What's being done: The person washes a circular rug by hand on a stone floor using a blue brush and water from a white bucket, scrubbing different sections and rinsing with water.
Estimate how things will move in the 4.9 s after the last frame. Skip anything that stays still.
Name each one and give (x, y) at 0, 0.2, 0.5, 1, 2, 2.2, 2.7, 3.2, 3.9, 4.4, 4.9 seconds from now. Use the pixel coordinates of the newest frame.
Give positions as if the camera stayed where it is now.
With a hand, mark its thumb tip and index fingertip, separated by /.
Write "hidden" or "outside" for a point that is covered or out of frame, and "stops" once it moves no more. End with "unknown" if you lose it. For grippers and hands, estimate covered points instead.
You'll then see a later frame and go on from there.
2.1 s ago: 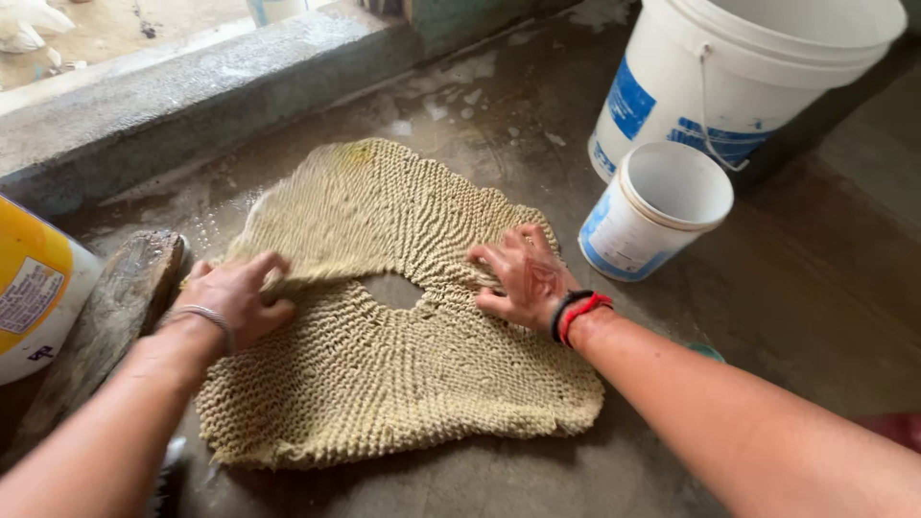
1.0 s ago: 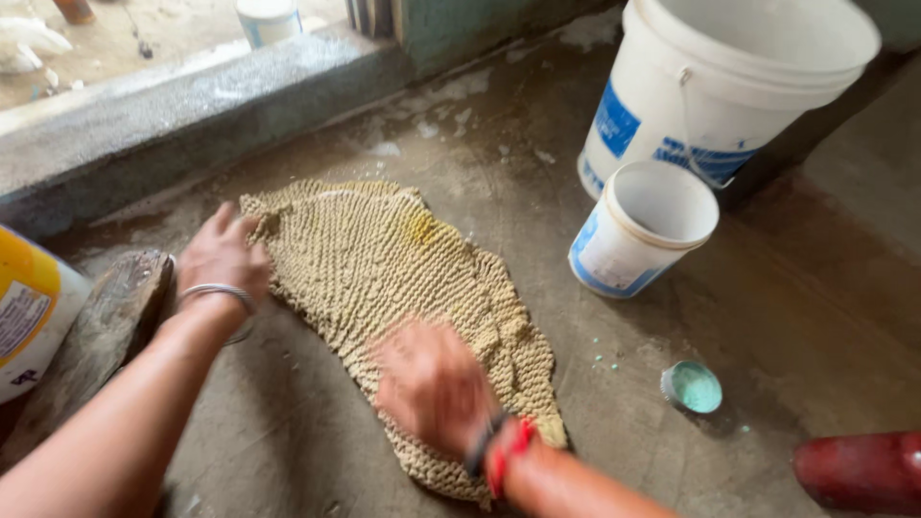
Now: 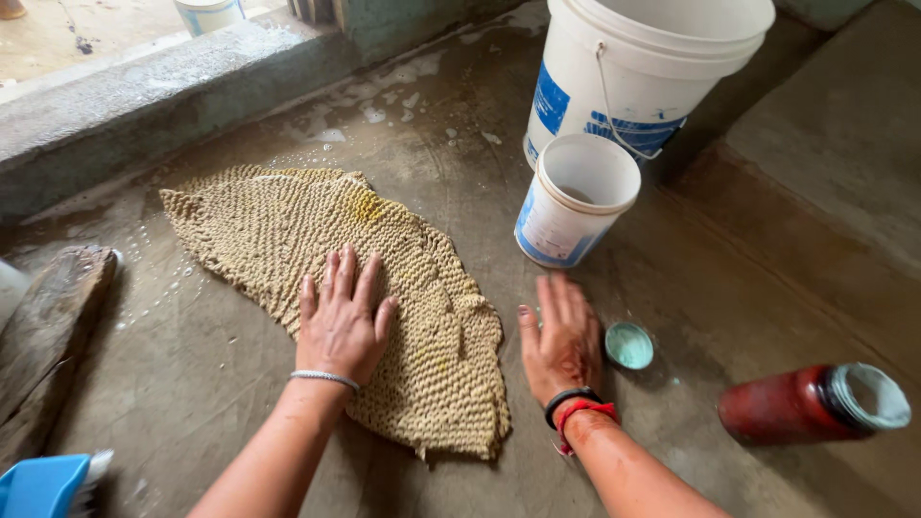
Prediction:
beige knitted rug: (371, 281) (371, 281) (371, 281) (351, 245) (364, 242) (363, 251) (341, 249) stops
blue scrub brush: (50, 489) (50, 489) (50, 489) (50, 489) (50, 489) (76, 498) (264, 373) (258, 379) (273, 427) stops
small round lid with green detergent: (629, 345) (629, 345) (629, 345) (629, 345) (629, 345) (629, 345) (629, 345) (629, 345) (552, 373) (459, 343) (428, 308)
left hand: (393, 299)/(371, 251) (432, 367)/(414, 306) (387, 319)/(361, 274) (359, 253)/(314, 206) (150, 460)/(94, 443) (113, 467)/(56, 466) (320, 390)/(293, 368) (314, 378)/(293, 360) (440, 380)/(460, 343) (454, 381)/(460, 338) (422, 336)/(434, 293)
right hand: (526, 311)/(547, 277) (565, 330)/(603, 304) (452, 322)/(480, 283) (354, 299)/(375, 241) (429, 384)/(422, 375) (424, 395)/(418, 387) (476, 398)/(509, 344) (606, 372)/(658, 341) (534, 381)/(566, 342) (467, 321)/(459, 306) (445, 267)/(421, 272)

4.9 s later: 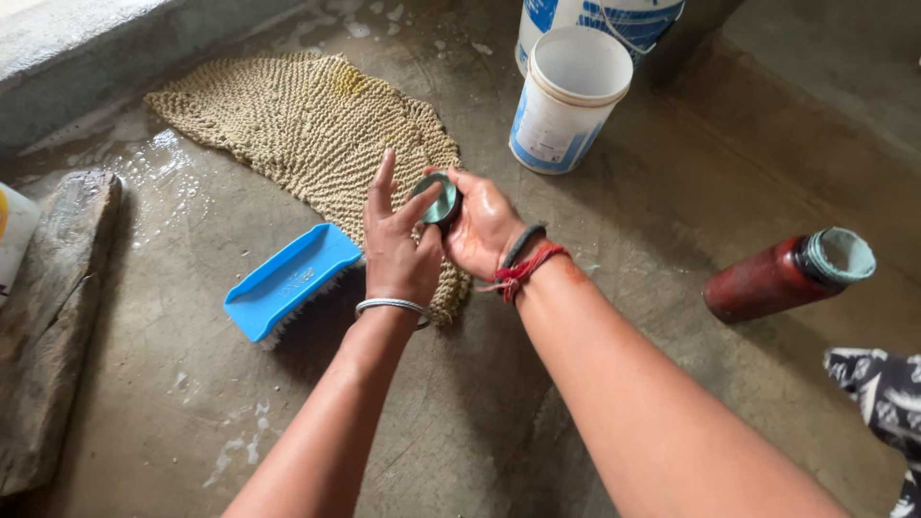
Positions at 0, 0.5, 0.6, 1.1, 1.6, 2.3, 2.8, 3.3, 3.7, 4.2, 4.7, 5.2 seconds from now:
blue scrub brush: (294, 283) (294, 283) (294, 283) (294, 283) (289, 266) (341, 201) (345, 192) (340, 179) (318, 183) (344, 140) (380, 134) (314, 101)
small round lid with green detergent: (436, 199) (487, 193) (539, 209) (604, 226) (683, 246) stops
left hand: (432, 227)/(441, 183) (397, 168)/(375, 143) (396, 185)/(360, 149) (385, 223)/(360, 191) (347, 211)/(306, 201) (377, 196)/(356, 157) (374, 202)/(363, 163) (345, 176)/(323, 152) (314, 165)/(287, 161) (346, 135)/(307, 128) (375, 161)/(389, 139) (322, 132)/(325, 113)
right hand: (452, 165)/(428, 171) (514, 181)/(487, 185) (575, 201)/(551, 207) (605, 199)/(613, 190) (541, 231)/(570, 202) (598, 131)/(658, 94) (566, 64)/(611, 8) (544, 108)/(551, 109) (446, 38)/(429, 59) (412, 271)/(413, 220) (380, 310)/(390, 249) (372, 335)/(383, 259)

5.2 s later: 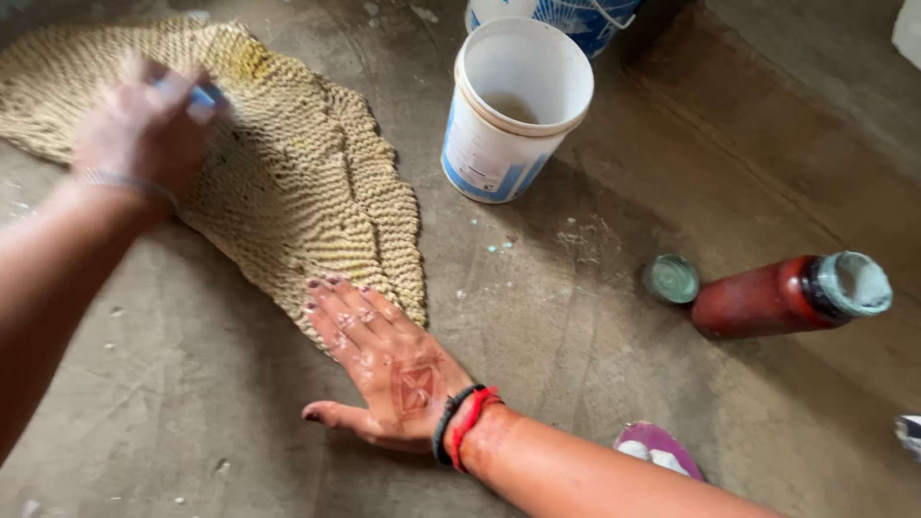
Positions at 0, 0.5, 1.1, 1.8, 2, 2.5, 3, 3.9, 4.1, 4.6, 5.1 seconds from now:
beige knitted rug: (252, 158) (252, 158) (252, 158) (252, 158) (252, 158) (252, 158) (252, 158) (252, 158) (238, 163) (267, 218) (270, 181)
blue scrub brush: (180, 115) (204, 72) (353, 265) (271, 74) (308, 77) (256, 163) (367, 269) (221, 95) (241, 152) (202, 195) (180, 113)
left hand: (224, 132)/(225, 104) (268, 101)/(268, 70) (368, 156)/(351, 140) (303, 72)/(285, 31) (341, 76)/(287, 35) (264, 202)/(266, 176) (350, 254)/(367, 225) (272, 94)/(267, 69) (295, 148)/(291, 128) (220, 216)/(264, 186) (234, 144)/(243, 126)
right hand: (306, 412)/(316, 306) (310, 417)/(318, 299) (313, 427)/(317, 303) (312, 444)/(318, 315) (348, 333)/(363, 257) (365, 318)/(389, 250) (349, 334)/(390, 256) (288, 320)/(306, 232) (329, 339)/(333, 307) (306, 366)/(340, 272) (301, 374)/(344, 269)

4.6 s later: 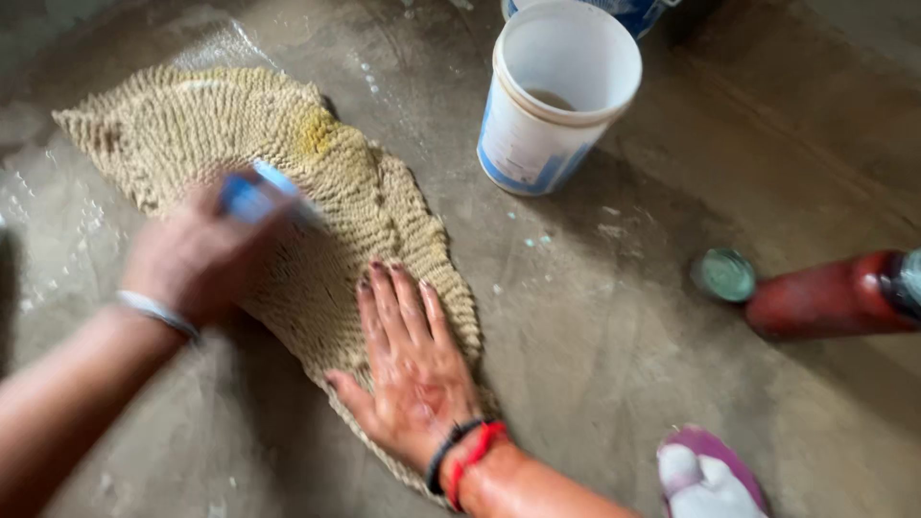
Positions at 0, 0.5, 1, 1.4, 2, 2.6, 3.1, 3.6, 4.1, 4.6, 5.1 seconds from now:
beige knitted rug: (302, 237) (305, 202) (305, 202) (305, 202) (305, 202) (305, 202) (305, 202) (305, 202) (305, 202) (296, 237) (323, 273)
blue scrub brush: (247, 213) (230, 137) (191, 97) (288, 118) (316, 138) (361, 325) (338, 235) (308, 181) (280, 124) (239, 225) (271, 261)
left hand: (264, 232)/(304, 204) (278, 164)/(286, 147) (247, 114)/(252, 95) (322, 138)/(336, 127) (362, 163)/(363, 140) (376, 238)/(388, 223) (363, 216)/(380, 205) (353, 170)/(377, 163) (315, 125)/(343, 109) (286, 203)/(282, 180) (307, 241)/(298, 205)
right hand: (340, 379)/(373, 287) (335, 388)/(377, 284) (322, 395)/(394, 272) (325, 396)/(394, 278) (329, 391)/(395, 273) (335, 393)/(392, 279) (333, 393)/(386, 280) (329, 401)/(381, 291) (320, 405)/(379, 290) (319, 303)/(337, 213) (346, 285)/(337, 224)

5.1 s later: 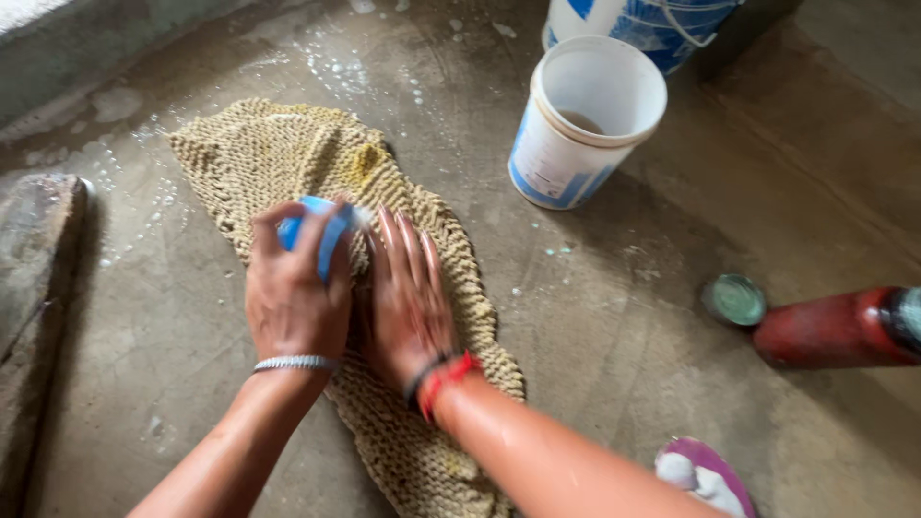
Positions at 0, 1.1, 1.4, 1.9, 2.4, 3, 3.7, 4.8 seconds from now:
blue scrub brush: (314, 252) (81, 228) (87, 210) (186, 123) (203, 100) (397, 206) (184, 79) (318, 254)
left hand: (348, 236)/(342, 203) (169, 134)/(128, 114) (135, 209)/(73, 160) (233, 144)/(235, 110) (252, 110)/(253, 88) (383, 191)/(390, 159) (231, 94)/(233, 68) (267, 243)/(308, 204)
right hand: (376, 280)/(373, 223) (318, 238)/(340, 168) (328, 251)/(349, 183) (322, 299)/(373, 209) (325, 305)/(380, 212) (329, 302)/(377, 203) (329, 304)/(385, 211) (331, 308)/(357, 218)

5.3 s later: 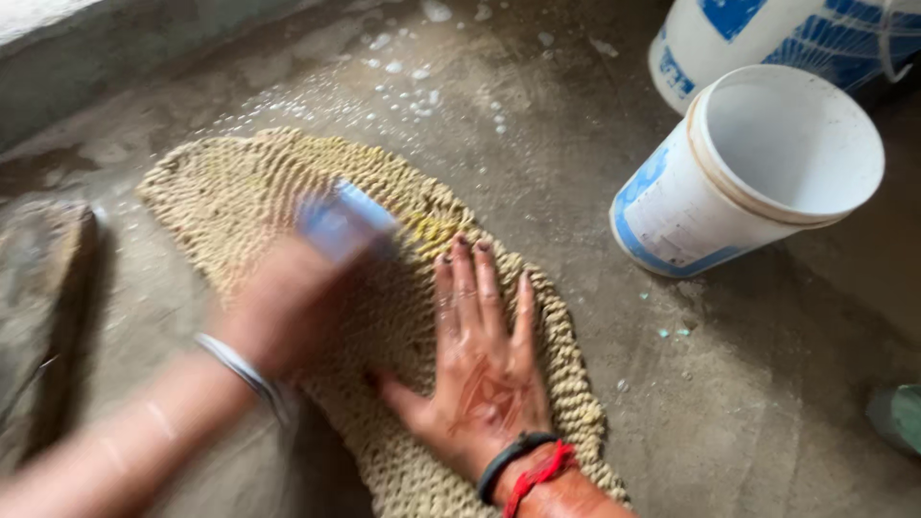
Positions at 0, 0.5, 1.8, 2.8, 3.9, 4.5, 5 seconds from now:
blue scrub brush: (331, 237) (304, 135) (249, 163) (154, 125) (344, 289) (258, 241) (224, 148)
left hand: (336, 258)/(366, 231) (348, 147)/(369, 126) (293, 185)/(292, 162) (206, 129)/(212, 96) (308, 273)/(343, 238) (298, 254)/(318, 219) (266, 145)/(286, 121)
right hand: (377, 383)/(438, 264) (369, 382)/(444, 262) (371, 389)/(404, 279) (367, 382)/(399, 270) (362, 390)/(397, 274) (360, 392)/(394, 275) (344, 399)/(397, 273)

